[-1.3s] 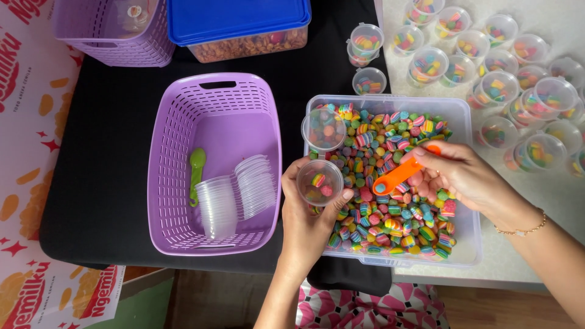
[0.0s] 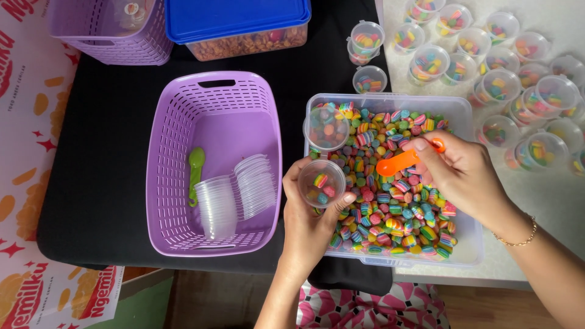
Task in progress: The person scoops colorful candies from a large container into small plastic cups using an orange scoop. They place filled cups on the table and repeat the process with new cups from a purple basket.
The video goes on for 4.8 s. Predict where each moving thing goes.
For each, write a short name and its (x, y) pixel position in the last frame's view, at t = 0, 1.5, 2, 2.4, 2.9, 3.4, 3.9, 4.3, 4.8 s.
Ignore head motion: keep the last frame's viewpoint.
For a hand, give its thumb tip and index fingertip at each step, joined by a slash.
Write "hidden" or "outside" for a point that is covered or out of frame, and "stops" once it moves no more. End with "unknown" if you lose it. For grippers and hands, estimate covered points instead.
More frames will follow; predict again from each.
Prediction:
orange plastic scoop: (408, 159) (364, 176) (366, 175) (363, 192) (413, 171) (365, 184) (372, 174) (360, 180) (368, 174)
clear plastic cup with hinged lid: (321, 184) (314, 183) (337, 190) (334, 189) (323, 184) stops
left hand: (351, 197)/(314, 164) (348, 195)/(299, 160) (364, 208)/(330, 169) (361, 208)/(327, 167) (353, 200)/(314, 162) (356, 198)/(310, 159) stops
right hand: (419, 145)/(405, 150) (371, 156)/(359, 171) (383, 183)/(363, 172) (394, 196)/(366, 202) (420, 161)/(409, 166) (370, 175)/(362, 182) (380, 156)/(369, 170) (358, 174)/(350, 182) (374, 159)/(365, 175)

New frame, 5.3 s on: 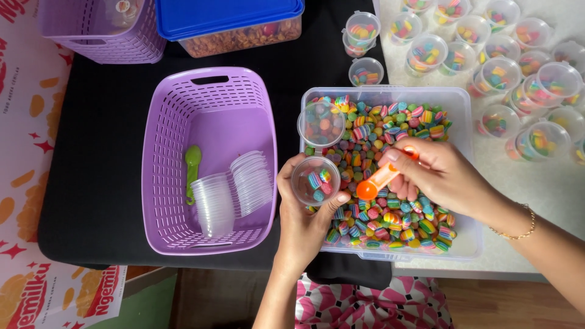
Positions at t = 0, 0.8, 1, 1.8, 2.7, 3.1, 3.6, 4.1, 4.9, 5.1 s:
orange plastic scoop: (385, 174) (366, 213) (365, 212) (353, 167) (455, 154) (469, 172) (439, 163) (422, 138) (406, 146) (412, 142)
clear plastic cup with hinged lid: (315, 181) (317, 182) (317, 181) (326, 186) stops
right hand: (391, 157)/(384, 172) (377, 206)/(364, 212) (367, 202)/(363, 216) (372, 176)/(354, 167) (467, 139)/(455, 143) (478, 155)/(480, 163) (453, 156)/(441, 156) (428, 123)/(433, 130) (420, 131)/(410, 135) (430, 125)/(416, 130)

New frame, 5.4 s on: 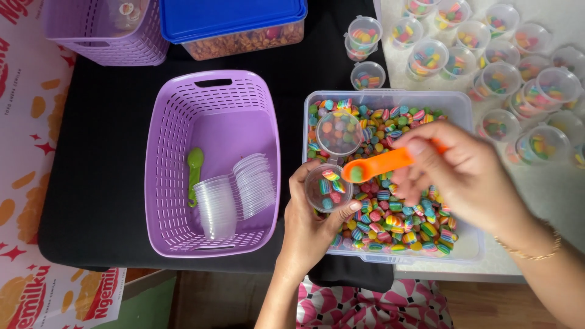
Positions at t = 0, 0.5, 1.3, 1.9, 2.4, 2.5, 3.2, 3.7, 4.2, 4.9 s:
orange plastic scoop: (391, 160) (410, 167) (434, 213) stops
clear plastic cup with hinged lid: (329, 188) (326, 193) (382, 247) (383, 223) (393, 218) (391, 217) (395, 209) (518, 148) outside (369, 5)
left hand: (357, 205)/(319, 164) (357, 208)/(323, 170) (406, 268)/(371, 192) (357, 225)/(358, 180) (383, 219)/(376, 197) (381, 217)/(373, 196) (387, 213)/(379, 190) (388, 217)/(378, 185) (401, 224)/(390, 193) (398, 225)/(397, 215)
right hand: (410, 151)/(394, 151) (438, 176)/(426, 157) (468, 231)/(460, 190) (392, 243)/(377, 238) (387, 220)/(384, 192) (388, 221)/(385, 194) (390, 217)/(391, 185) (518, 163)/(502, 136) outside outside

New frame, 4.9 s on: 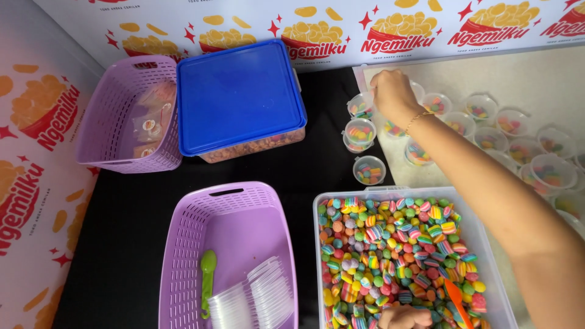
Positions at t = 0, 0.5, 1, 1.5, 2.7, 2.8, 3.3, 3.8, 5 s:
clear plastic cup with hinged lid: (361, 107) (359, 107) (357, 91) (376, 274) (386, 267) (377, 206) (328, 156) (327, 167) (327, 167)
right hand: (377, 92)/(372, 93) (355, 112)/(368, 100) (359, 86)/(365, 80) (377, 267)/(356, 246) (385, 252)/(369, 250) (378, 197)/(364, 204) (335, 144)/(338, 154) (451, 266)/(451, 256) (485, 322)/(472, 298)

